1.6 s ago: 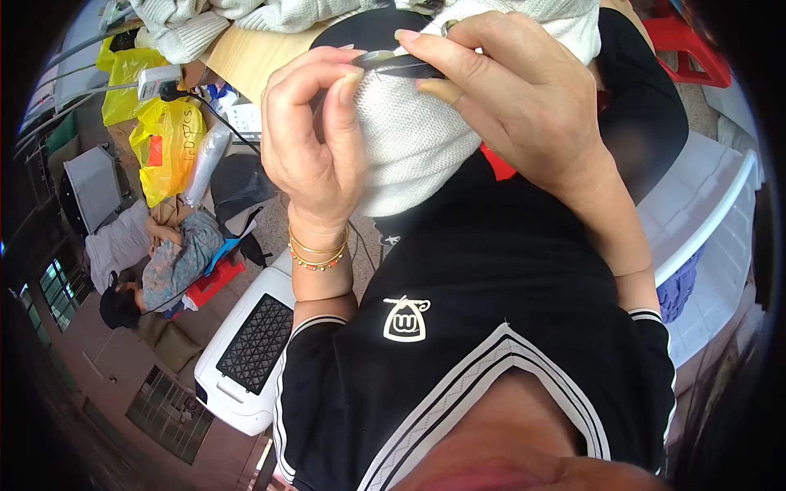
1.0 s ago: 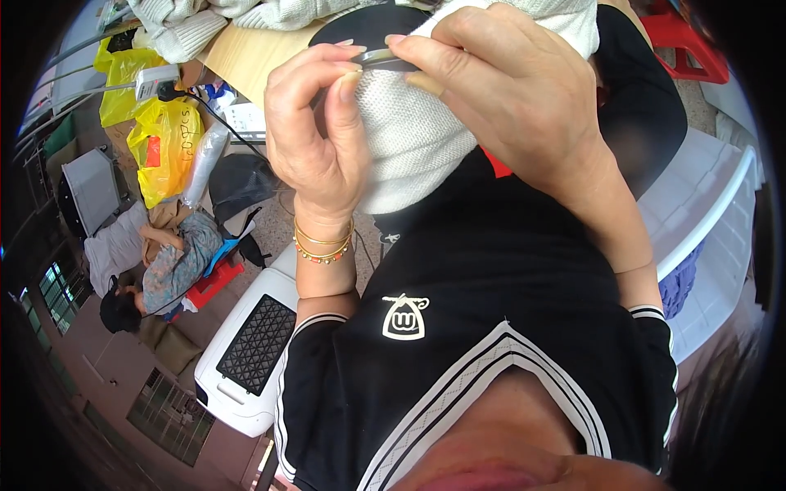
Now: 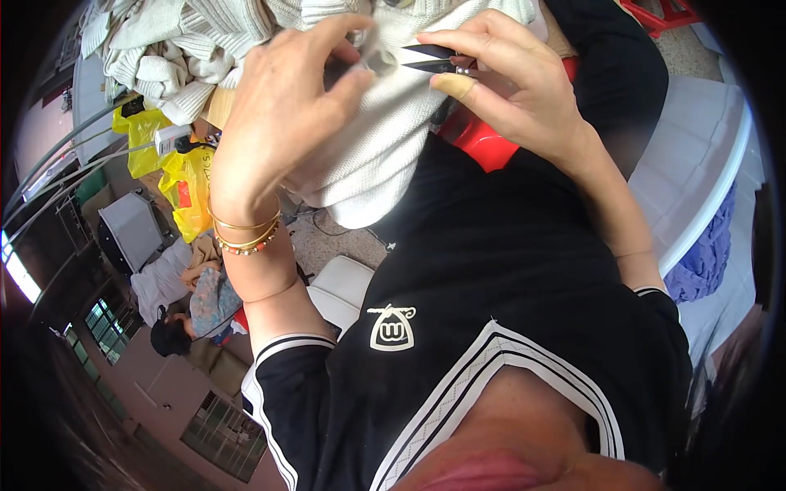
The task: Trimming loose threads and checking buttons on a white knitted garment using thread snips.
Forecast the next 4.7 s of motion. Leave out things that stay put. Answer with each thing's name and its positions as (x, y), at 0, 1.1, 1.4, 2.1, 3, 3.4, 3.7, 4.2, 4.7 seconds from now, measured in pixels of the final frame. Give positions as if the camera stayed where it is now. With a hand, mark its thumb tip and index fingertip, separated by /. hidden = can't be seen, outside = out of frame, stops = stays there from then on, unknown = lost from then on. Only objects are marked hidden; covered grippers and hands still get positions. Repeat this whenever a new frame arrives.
metal thread snips: (447, 60) (464, 64) (462, 56) (464, 34) (471, 36) (462, 53) (445, 52) (441, 46) (435, 49)
white knitted cardigan with buttons: (381, 129) (388, 114) (391, 113) (403, 109) (404, 117) stops
left hand: (357, 67)/(363, 23) (382, 58)/outside (378, 60)/(363, 24) (386, 42)/(381, 36) (383, 42)/(377, 39) (379, 37)/(374, 36) (384, 38)/(375, 37) (381, 41)/(370, 37) (379, 40)/(368, 36)
right hand: (441, 83)/(417, 38) (430, 45)/(409, 14) (423, 52)/(408, 23) (442, 46)/(419, 26) (438, 62)/(427, 20) (457, 78)/(437, 25) (458, 67)/(443, 21) (456, 65)/(443, 21) (450, 66)/(436, 24)

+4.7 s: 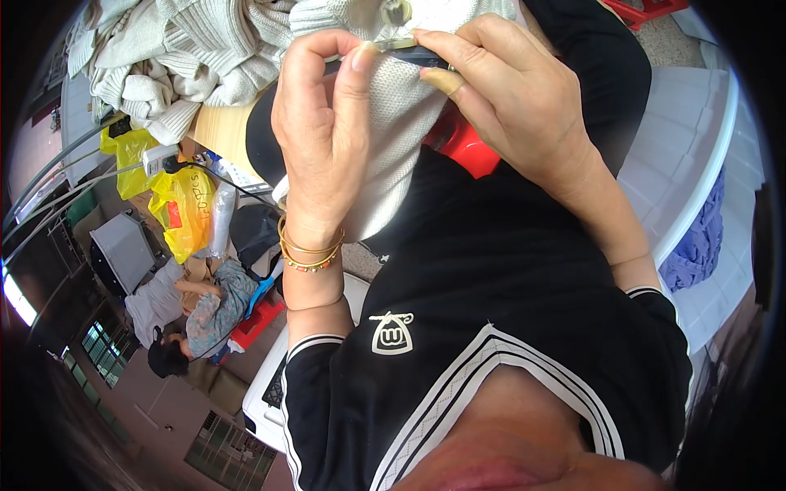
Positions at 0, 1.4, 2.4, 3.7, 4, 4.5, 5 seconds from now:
metal thread snips: (422, 58) (362, 140) (302, 86) (307, 88) (393, 36) (395, 46) (396, 54)
white knitted cardigan with buttons: (395, 129) (317, 176) (316, 161) (314, 173) (348, 162) (337, 99) (351, 105)
left hand: (366, 51)/(355, 47) (291, 202)/(275, 192) (261, 133)/(256, 129) (330, 221)/(258, 180) (318, 222)/(299, 205) (222, 169)/(205, 169) (273, 176)/(245, 172)
right hand: (437, 75)/(423, 33) (370, 127)/(272, 123) (286, 115)/(258, 97) (308, 125)/(263, 63) (371, 49)/(343, 22) outside outside

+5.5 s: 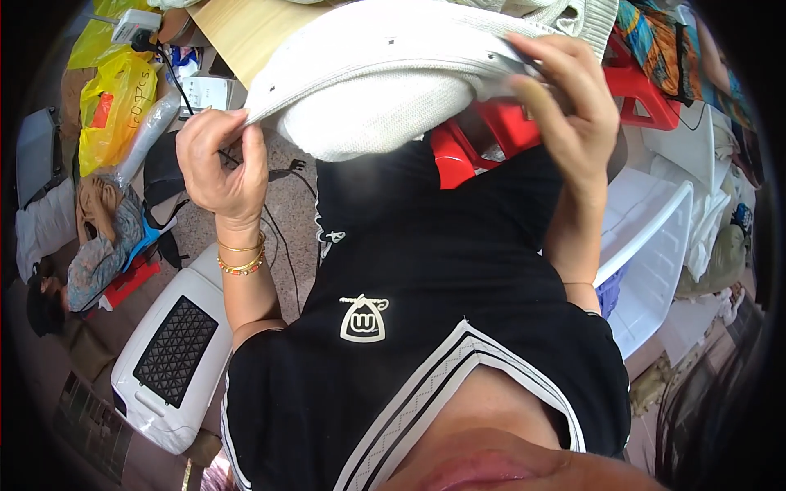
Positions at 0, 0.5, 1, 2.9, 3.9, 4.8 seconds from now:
metal thread snips: (526, 69) (343, 77) (321, 91) hidden (614, 134) (619, 140)
white knitted cardigan with buttons: (387, 76) (326, 92) (312, 108) hidden hidden hidden
left hand: (251, 117)/(239, 109) (269, 113)/(246, 108) (289, 117)/(257, 115) (694, 230)/(727, 173) unknown
right hand: (514, 82)/(522, 42) (363, 100)/(320, 52) (354, 105)/(315, 71) unknown

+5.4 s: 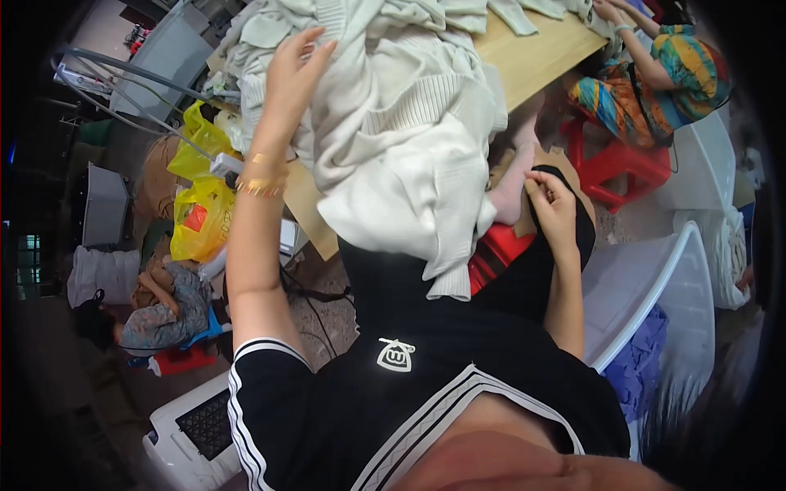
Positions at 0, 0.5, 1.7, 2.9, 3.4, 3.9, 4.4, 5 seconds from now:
metal thread snips: (544, 190) (563, 200) (446, 167) (582, 137) (506, 169) (442, 198) (425, 224) (425, 203)
white knitted cardigan with buttons: (399, 153) (398, 134) (481, 178) (471, 166) (470, 167) (381, 238) (393, 247) (395, 240)
left hand: (331, 49)/(325, 35) (309, 58)/(293, 38) (388, 130)/(412, 104) (413, 154)/(413, 140) (238, 254)/(217, 115) (310, 225)/(304, 212) (385, 215)/(382, 201) (386, 203)/(379, 198)
right hand: (528, 184)/(528, 176) (546, 191)/(537, 183) (415, 208)/(456, 165) (556, 137)/(540, 119) (660, 94)/(628, 34) (421, 210)/(414, 201) (411, 223)/(406, 187) (404, 203)/(402, 193)

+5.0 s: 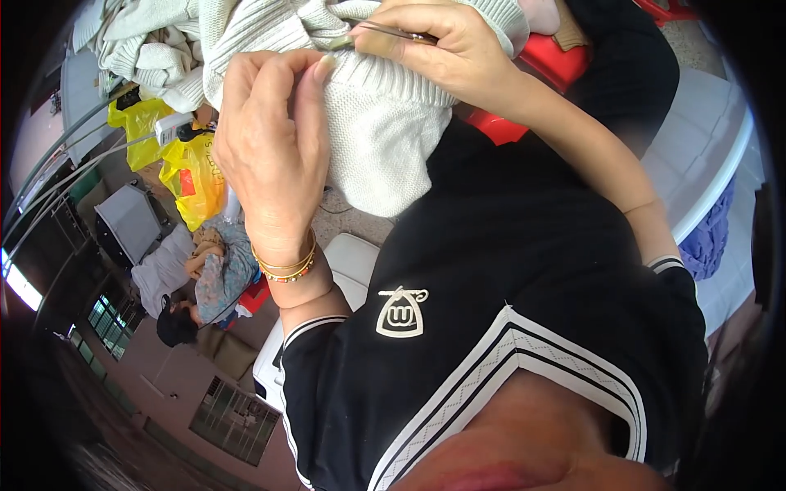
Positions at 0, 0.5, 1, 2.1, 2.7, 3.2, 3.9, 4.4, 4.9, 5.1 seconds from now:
metal thread snips: (403, 33) (411, 31) (380, 46) (357, 108) (322, 70) (290, 101) (276, 125) (351, 91) (405, 72) (472, 5)
white knitted cardigan with buttons: (375, 110) (376, 110) (374, 109) (345, 136) (329, 145) (338, 140) (313, 154) (352, 120) (303, 150) (325, 132)
left hand: (330, 64)/(315, 62) (335, 51)/(319, 54) (330, 49)/(316, 51) (295, 146)/(268, 134) (292, 123)/(280, 111) (287, 108)/(274, 109) (284, 115)/(265, 121) (267, 167)/(279, 137) (209, 196)/(205, 171) (240, 178)/(239, 143)
right hand: (365, 48)/(355, 35) (391, 55)/(383, 17) (390, 51)/(386, 17) (362, 120)/(297, 98) (317, 91)/(284, 83) (295, 127)/(253, 84) (311, 131)/(276, 101) (364, 112)/(310, 72) (403, 84)/(349, 68) (473, 15)/outside

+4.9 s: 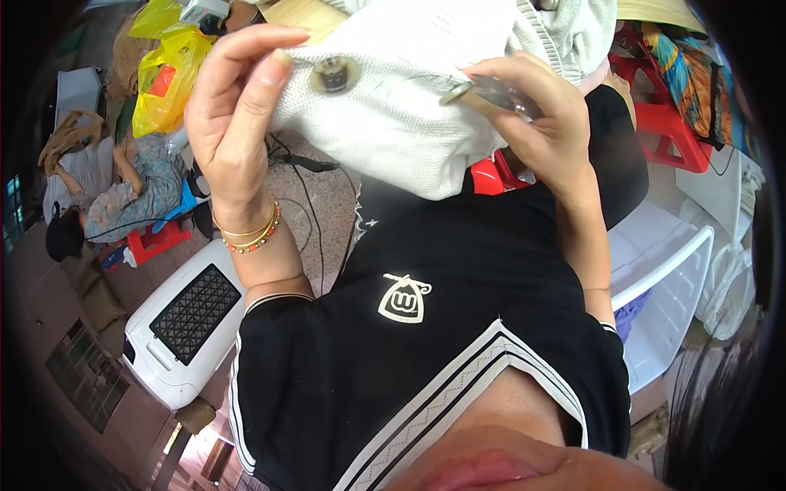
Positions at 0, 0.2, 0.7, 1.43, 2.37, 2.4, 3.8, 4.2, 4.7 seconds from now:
metal thread snips: (504, 96) (577, 90) (491, 123) (509, 71) (481, 54) (480, 54) (660, 218) (704, 273) hidden
white knitted cardigan with buttons: (399, 92) (440, 91) (454, 95) (464, 94) (459, 93) (458, 93) (528, 121) (570, 140) (483, 81)
left hand: (278, 62)/(296, 37) (344, 67)/(369, 40) (394, 59)/(419, 30) (438, 56)/(439, 34) (431, 32)/(422, 21) (429, 31)/(419, 20) (456, 39)/(519, 31) (493, 26)/(501, 13) (96, 145)/(103, 116)
right hand: (487, 102)/(474, 64) (567, 94)/(557, 59) (479, 98)/(475, 58) (476, 64)/(469, 38) (482, 87)/(504, 39) (481, 87)/(502, 39) (632, 179)/(649, 152) (690, 243)/(702, 209) (645, 136)/(660, 108)

